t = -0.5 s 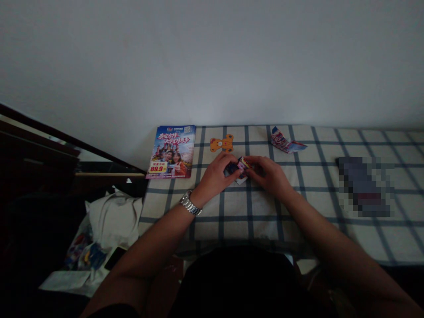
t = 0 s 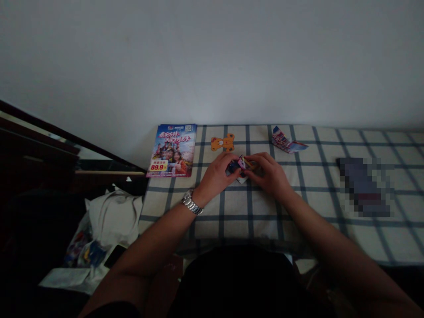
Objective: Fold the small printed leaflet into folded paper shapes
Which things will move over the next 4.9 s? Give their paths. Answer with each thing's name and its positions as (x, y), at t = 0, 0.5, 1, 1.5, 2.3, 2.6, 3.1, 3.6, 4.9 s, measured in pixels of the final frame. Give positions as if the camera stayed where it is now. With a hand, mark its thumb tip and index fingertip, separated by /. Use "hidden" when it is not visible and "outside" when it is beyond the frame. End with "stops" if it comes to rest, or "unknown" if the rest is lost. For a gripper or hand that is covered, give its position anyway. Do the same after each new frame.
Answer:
small colorful folded leaflet: (240, 167) (239, 166) (240, 166) (240, 166) (240, 168) (240, 169) (240, 170) (241, 170) (245, 174)
right hand: (246, 171)/(244, 159) (246, 170)/(241, 159) (250, 169)/(240, 161) (246, 171)/(239, 163) (247, 170)/(241, 164) (247, 169)/(242, 166) (248, 170)/(246, 158) (250, 169)/(249, 161) (249, 169)/(249, 168)

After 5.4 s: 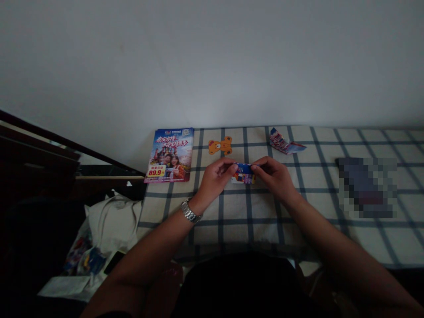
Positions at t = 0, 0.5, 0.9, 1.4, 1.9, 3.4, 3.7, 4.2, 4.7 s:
small colorful folded leaflet: (243, 173) (242, 173) (243, 175) (245, 174) (248, 172) (248, 181) (247, 179) (245, 178) (243, 177)
left hand: (239, 167)/(237, 166) (238, 165)/(236, 168) (238, 165)/(235, 169) (240, 168)/(237, 169) (242, 171)/(240, 170) (243, 174)/(244, 172) (241, 172)/(240, 171) (243, 175)/(241, 170) (239, 171)/(238, 168)

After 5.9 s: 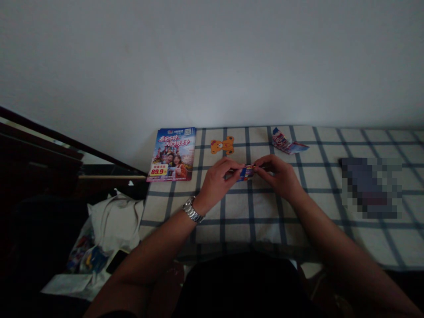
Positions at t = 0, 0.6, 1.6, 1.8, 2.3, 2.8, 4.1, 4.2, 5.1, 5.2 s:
small colorful folded leaflet: (245, 172) (246, 172) (248, 171) (250, 174) (245, 175) (248, 181) stops
right hand: (255, 170)/(258, 166) (258, 168)/(259, 166) (260, 170)/(261, 167) (259, 168)/(260, 166) (251, 173)/(253, 170) (253, 171)/(252, 168) (250, 173)/(248, 171) stops

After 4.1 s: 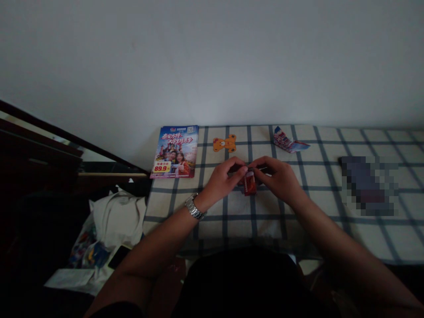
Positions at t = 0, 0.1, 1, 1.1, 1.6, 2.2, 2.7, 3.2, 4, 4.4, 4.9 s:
small colorful folded leaflet: (248, 181) (248, 181) (250, 181) (250, 181) (248, 182) (243, 175) (249, 178) (249, 177) (249, 173) (249, 179) (248, 179)
left hand: (249, 169)/(246, 170) (249, 169)/(246, 171) (249, 170)/(245, 171) (249, 170)/(245, 171) (249, 171)/(246, 173) (241, 161)/(237, 166) (248, 170)/(248, 167) (247, 169)/(245, 168) (245, 164)/(242, 168) (247, 169)/(244, 172) (247, 170)/(244, 171)

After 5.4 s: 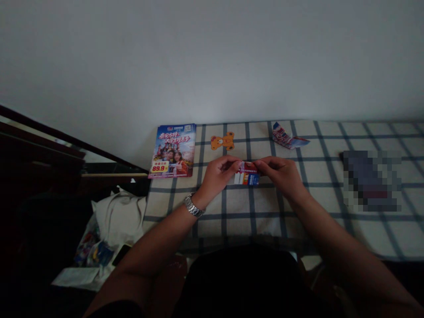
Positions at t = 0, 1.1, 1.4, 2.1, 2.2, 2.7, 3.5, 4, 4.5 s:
small colorful folded leaflet: (247, 174) (248, 174) (247, 173) (249, 166) (249, 166) (250, 163) (250, 177) (247, 176) (246, 176)
left hand: (243, 163)/(242, 166) (245, 167)/(242, 171) (243, 165)/(241, 169) (243, 163)/(240, 171) (243, 163)/(240, 171) (246, 166)/(243, 172) (247, 168)/(243, 174) (244, 165)/(244, 170) (245, 165)/(245, 169)
right hand: (255, 163)/(254, 167) (254, 166)/(253, 167) (255, 165)/(253, 165) (260, 160)/(258, 163) (260, 160)/(258, 163) (262, 158)/(260, 160) (254, 166)/(252, 168) (253, 167)/(251, 171) (251, 169)/(251, 172)

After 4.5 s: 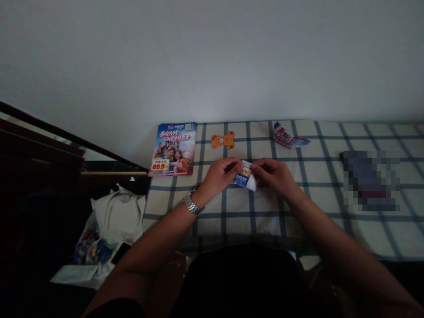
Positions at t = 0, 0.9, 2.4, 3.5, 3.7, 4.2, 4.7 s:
small colorful folded leaflet: (246, 175) (251, 166) (249, 163) (248, 168) stops
left hand: (246, 165)/(245, 169) (245, 167)/(244, 168) (243, 177)/(251, 168) (245, 176)/(246, 172) (243, 172)/(243, 170) (243, 168)/(241, 164) (244, 165)/(241, 163)
right hand: (251, 168)/(252, 172) (259, 159)/(259, 163) (258, 169)/(252, 165) (257, 172)/(253, 172) (256, 169)/(254, 172) (254, 164)/(252, 165) (252, 162)/(250, 158)

